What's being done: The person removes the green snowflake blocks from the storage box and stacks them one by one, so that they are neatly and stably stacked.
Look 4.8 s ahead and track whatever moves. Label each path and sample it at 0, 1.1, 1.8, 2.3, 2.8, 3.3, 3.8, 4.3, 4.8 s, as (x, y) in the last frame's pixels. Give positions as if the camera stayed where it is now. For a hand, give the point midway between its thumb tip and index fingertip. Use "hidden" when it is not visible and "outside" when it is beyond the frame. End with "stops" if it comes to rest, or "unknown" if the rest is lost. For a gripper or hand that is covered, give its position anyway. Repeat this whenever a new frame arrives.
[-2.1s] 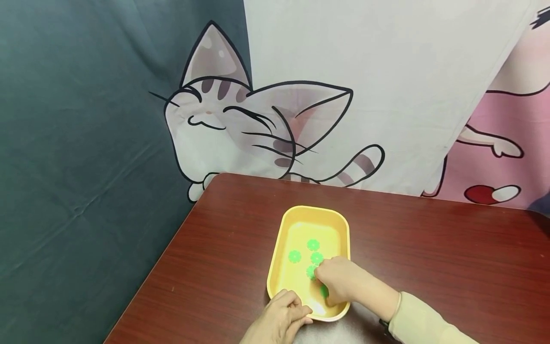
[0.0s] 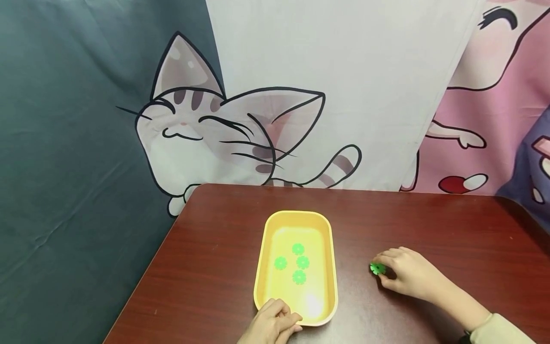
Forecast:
right hand: (378, 272) (377, 275) (331, 248) (289, 251) (278, 270) (277, 270) (275, 271) (279, 273) (281, 272)

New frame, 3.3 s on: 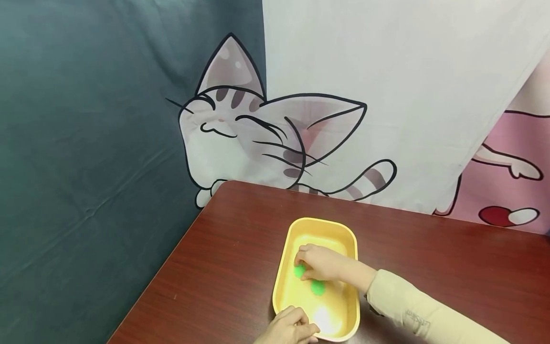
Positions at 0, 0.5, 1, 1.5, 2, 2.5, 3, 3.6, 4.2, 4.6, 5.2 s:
green snowflake block: (300, 271) (299, 272) (300, 274) (299, 275) (310, 258) (359, 257) (400, 279) (410, 296) stops
right hand: (298, 274) (296, 276) (300, 278) (302, 277) (309, 261) (359, 261) (399, 285) (411, 300) (407, 300) stops

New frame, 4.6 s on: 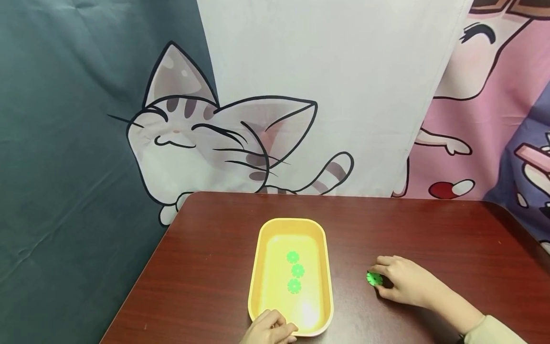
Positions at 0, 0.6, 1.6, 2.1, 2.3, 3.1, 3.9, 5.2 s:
right hand: (374, 282) (373, 282) (372, 280) (355, 254) (335, 240) (290, 260) (290, 257) (288, 251)

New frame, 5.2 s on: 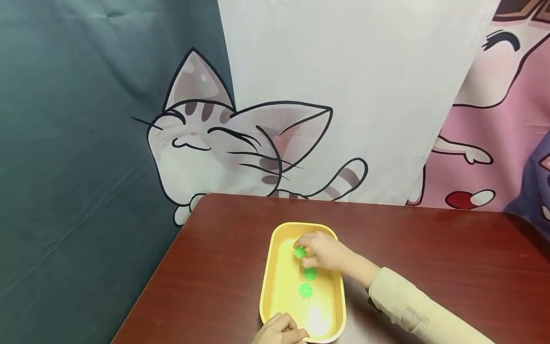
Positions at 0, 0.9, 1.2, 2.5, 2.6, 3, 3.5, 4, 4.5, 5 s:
green snowflake block: (301, 252) (385, 266) (393, 280) (386, 284) stops
right hand: (300, 255) (384, 272) (392, 284) (384, 289) (385, 289) (384, 289) (383, 287) (343, 258) (304, 281) (303, 294)

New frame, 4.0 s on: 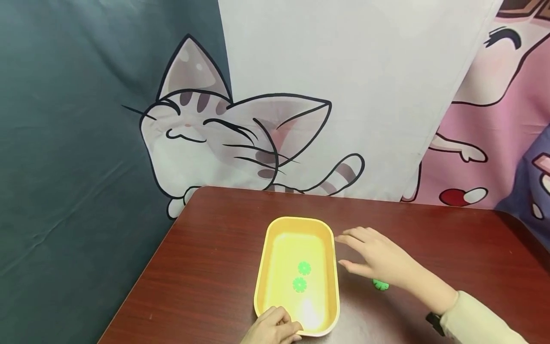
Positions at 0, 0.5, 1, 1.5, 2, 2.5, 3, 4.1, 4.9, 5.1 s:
green snowflake block: (299, 285) (299, 285) (299, 284) (300, 285) (299, 285) (298, 285) (340, 268) (380, 279) stops
right hand: (339, 254) (299, 276) (298, 289) (299, 290) (299, 289) (298, 289) (339, 274) (380, 284) stops

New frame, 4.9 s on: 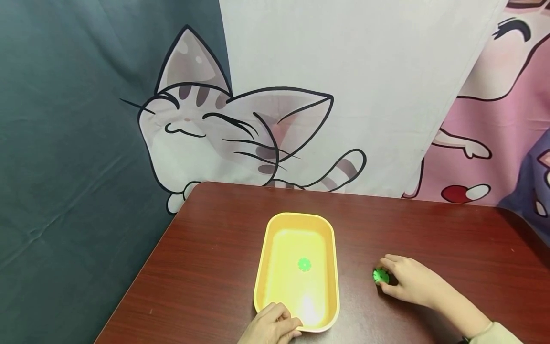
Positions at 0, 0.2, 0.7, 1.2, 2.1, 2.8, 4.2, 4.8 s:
green snowflake block: (304, 265) (304, 265) (304, 265) (304, 265) (304, 265) (305, 261) (304, 254) (353, 253)
right hand: (379, 281) (378, 281) (379, 283) (368, 249) (305, 258) (305, 266) (305, 258) (355, 258)

